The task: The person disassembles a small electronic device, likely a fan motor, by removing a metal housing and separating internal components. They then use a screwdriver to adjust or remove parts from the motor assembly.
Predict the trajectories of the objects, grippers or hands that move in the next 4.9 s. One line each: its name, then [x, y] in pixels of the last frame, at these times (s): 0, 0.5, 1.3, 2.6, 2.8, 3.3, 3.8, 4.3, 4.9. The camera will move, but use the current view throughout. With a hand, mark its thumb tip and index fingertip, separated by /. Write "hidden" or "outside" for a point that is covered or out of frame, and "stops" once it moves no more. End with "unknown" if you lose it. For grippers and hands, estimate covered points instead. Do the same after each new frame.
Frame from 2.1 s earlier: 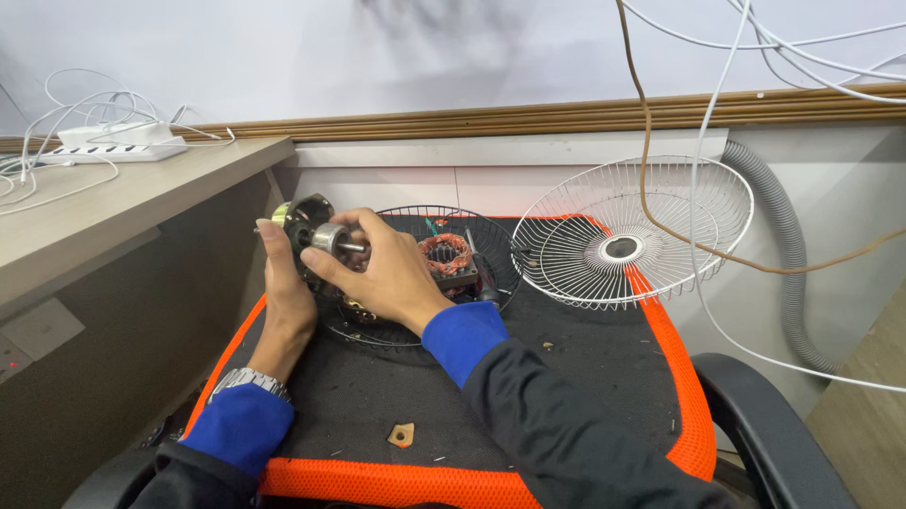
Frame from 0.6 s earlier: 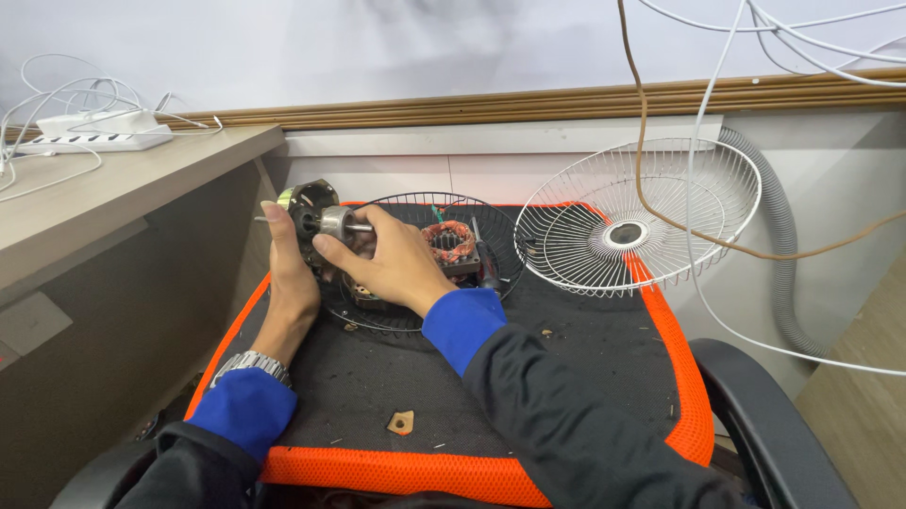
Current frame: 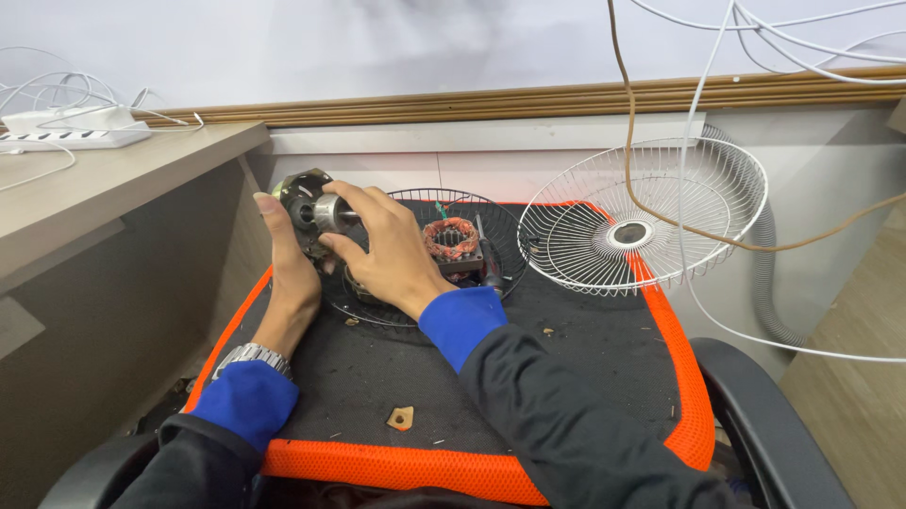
brass-coloured motor end housing: [302, 209] [320, 214] [314, 215] [313, 216] [316, 216] [311, 215] [309, 216] [313, 217] [303, 215]
steel rotor with shaft: [330, 212] [348, 219] [343, 221] [339, 227] [346, 224] [343, 223] [334, 224] [343, 226] [331, 222]
left hand: [257, 201]/[331, 209] [281, 203]/[342, 209] [272, 199]/[334, 211] [270, 202]/[335, 225] [272, 202]/[335, 217] [264, 202]/[333, 219] [263, 197]/[329, 218] [273, 205]/[339, 225] [249, 204]/[323, 207]
right hand: [325, 240]/[329, 186] [325, 231]/[345, 209] [326, 231]/[343, 211] [332, 205]/[335, 246] [326, 229]/[348, 238] [323, 226]/[346, 218] [313, 247]/[321, 195] [335, 210]/[348, 247] [307, 238]/[345, 210]

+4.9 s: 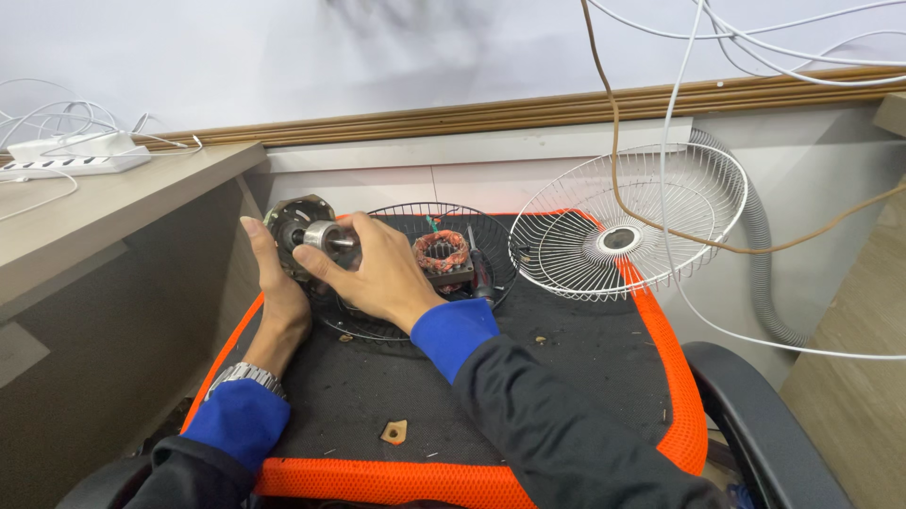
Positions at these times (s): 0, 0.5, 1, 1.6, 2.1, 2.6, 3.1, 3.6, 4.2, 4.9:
brass-coloured motor end housing: [297, 233] [295, 229] [311, 236] [287, 231] [297, 234] [314, 238] [307, 236] [305, 229] [317, 236] [315, 240]
steel rotor with shaft: [324, 239] [314, 238] [339, 245] [309, 234] [313, 242] [341, 246] [331, 240] [331, 235] [346, 243] [345, 245]
left hand: [244, 224]/[318, 225] [240, 225]/[308, 215] [270, 222]/[334, 248] [229, 224]/[299, 216] [243, 219]/[310, 227] [269, 221]/[335, 226] [259, 227]/[324, 229] [261, 222]/[326, 233] [293, 229]/[324, 228] [312, 235]/[322, 228]
right hand: [300, 256]/[338, 227] [305, 265]/[315, 213] [320, 233]/[337, 265] [300, 258]/[334, 232] [308, 272]/[305, 224] [306, 242]/[340, 247] [308, 263]/[336, 210] [314, 254]/[333, 213] [330, 231]/[337, 250] [327, 234]/[335, 266]

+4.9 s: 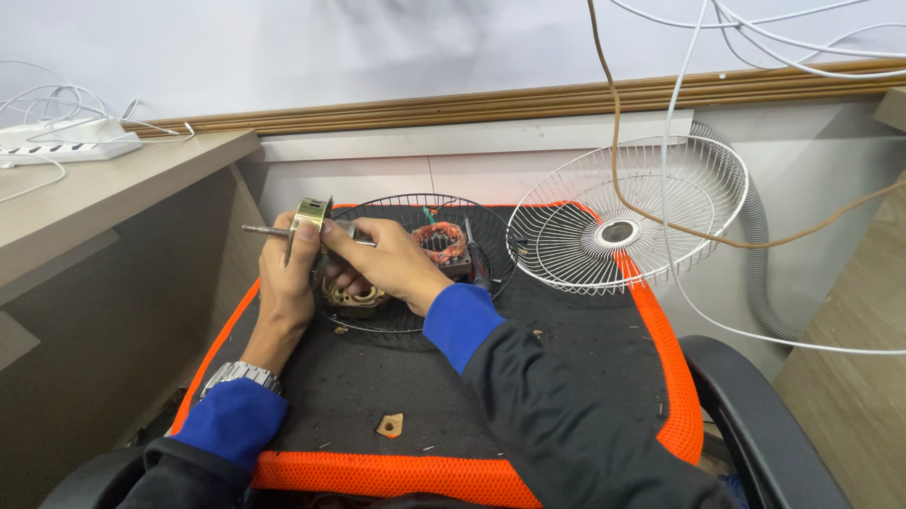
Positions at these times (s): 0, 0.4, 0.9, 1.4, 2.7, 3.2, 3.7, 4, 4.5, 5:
brass-coloured motor end housing: [310, 230] [296, 225] [307, 230] [294, 227] [307, 230] [280, 226] [303, 229] [295, 228] [310, 227] [290, 226]
steel rotor with shaft: [341, 236] [324, 231] [335, 234] [321, 228] [337, 235] [302, 226] [329, 237] [316, 239] [337, 234] [315, 233]
left hand: [307, 225]/[317, 218] [247, 212]/[314, 206] [269, 214]/[327, 224] [245, 215]/[319, 215] [260, 214]/[325, 215] [219, 211]/[300, 211] [252, 208]/[322, 209] [240, 214]/[307, 210] [259, 208]/[346, 243] [232, 209]/[306, 207]
right hand: [323, 225]/[330, 257] [313, 256]/[319, 209] [322, 211]/[327, 251] [310, 250]/[335, 195] [306, 247]/[328, 221] [305, 242]/[337, 241] [301, 253]/[324, 220] [299, 266]/[310, 205] [318, 231]/[334, 260] [299, 258]/[335, 241]

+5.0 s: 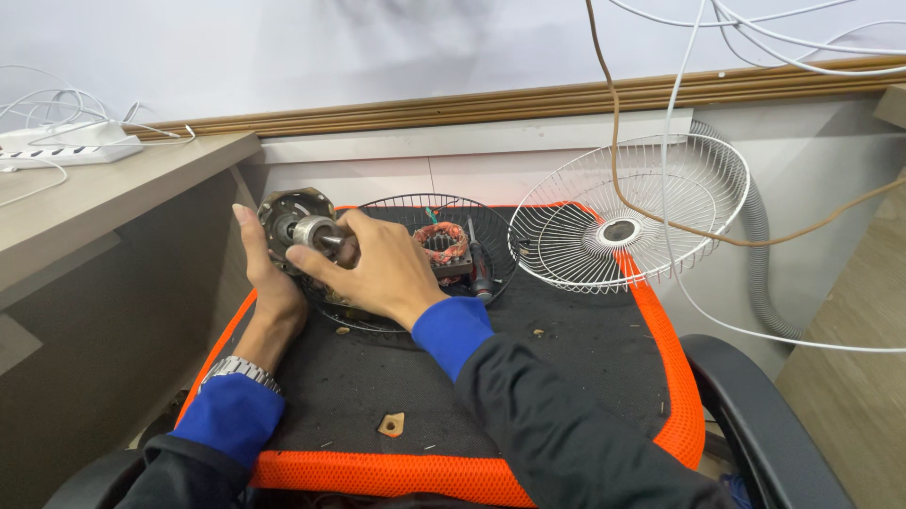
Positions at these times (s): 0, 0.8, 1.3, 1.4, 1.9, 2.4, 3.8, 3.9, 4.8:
brass-coloured motor end housing: [292, 228] [293, 228] [302, 227] [300, 227] [320, 219] [316, 211] [326, 217] [322, 216] [323, 225]
steel rotor with shaft: [316, 235] [315, 235] [323, 235] [318, 237] [354, 234] [349, 226] [354, 227] [341, 231] [340, 235]
left hand: [234, 211]/[307, 209] [235, 215]/[302, 209] [248, 213]/[318, 211] [245, 213]/[313, 214] [295, 220]/[325, 213] [319, 227]/[328, 223] [314, 213]/[345, 221] [302, 206]/[345, 218] [291, 204]/[341, 203]
right hand: [301, 260]/[336, 242] [295, 262]/[336, 220] [307, 259]/[320, 211] [327, 262]/[306, 218] [320, 238]/[344, 224] [332, 224]/[334, 220] [330, 236]/[347, 225] [328, 248]/[347, 214] [324, 251]/[354, 222]

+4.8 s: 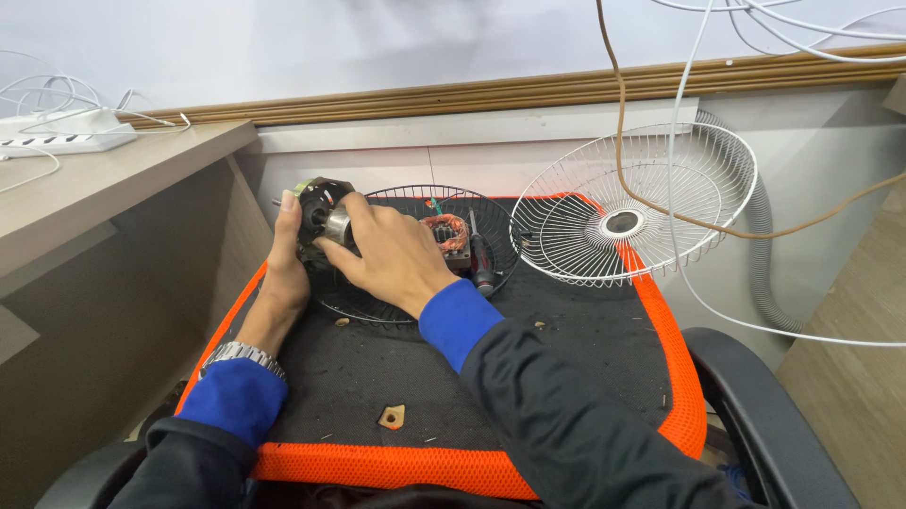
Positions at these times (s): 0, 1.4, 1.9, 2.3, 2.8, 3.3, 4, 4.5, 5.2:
brass-coloured motor end housing: [320, 216] [325, 224] [325, 225] [328, 225] [325, 223] [330, 213] [343, 201] [327, 196] [297, 191]
steel rotor with shaft: [337, 226] [342, 239] [343, 235] [343, 241] [349, 233] [353, 221] [360, 227] [358, 216] [324, 189]
left hand: [286, 194]/[338, 193] [292, 202]/[338, 216] [294, 202]/[341, 210] [297, 203]/[343, 213] [292, 200]/[347, 208] [304, 187]/[353, 202] [313, 166]/[360, 201] [327, 188]/[344, 195] [246, 162]/[323, 172]
right hand: [321, 243]/[352, 213] [340, 210]/[334, 262] [324, 253]/[362, 235] [340, 213]/[342, 266] [314, 247]/[342, 252] [322, 238]/[356, 220] [372, 194]/[355, 257] [330, 230]/[361, 210] [314, 208]/[349, 181]

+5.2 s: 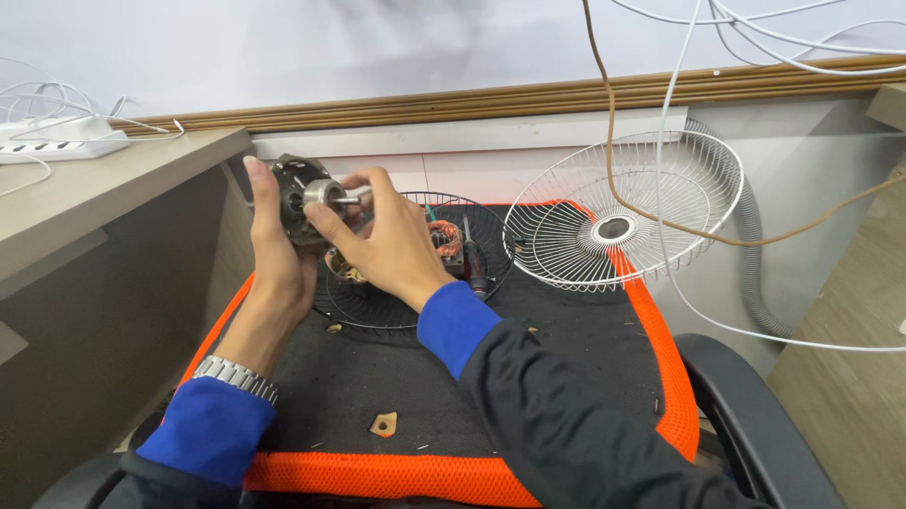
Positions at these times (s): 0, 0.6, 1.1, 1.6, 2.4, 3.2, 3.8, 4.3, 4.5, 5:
brass-coloured motor end housing: [296, 199] [328, 218] [294, 203] [315, 219] [301, 203] [335, 204] [335, 209] [326, 212] [326, 207] [317, 205]
steel rotor with shaft: [323, 198] [350, 216] [322, 209] [345, 229] [330, 206] [357, 206] [354, 210] hidden hidden hidden
stator with copper windings: [440, 245] [440, 245] [440, 245] [437, 251] [405, 194] [389, 201] [384, 207] [367, 216] [367, 211] [361, 205]
left hand: [246, 170]/[322, 182] [295, 170]/[355, 206] [274, 168]/[290, 209] [307, 193]/[315, 236] [267, 173]/[304, 208] [315, 171]/[367, 201] [310, 179]/[364, 205] [301, 176]/[354, 203] [296, 179]/[355, 195] [282, 183]/[344, 187]
right hand: [313, 216]/[348, 190] [335, 199]/[360, 234] [390, 213]/[410, 197] [438, 291]/[430, 238] [391, 166]/[382, 184] [360, 217]/[382, 167] [360, 218]/[384, 185] [359, 229]/[369, 181] [365, 220]/[377, 182] [351, 222]/[373, 175]

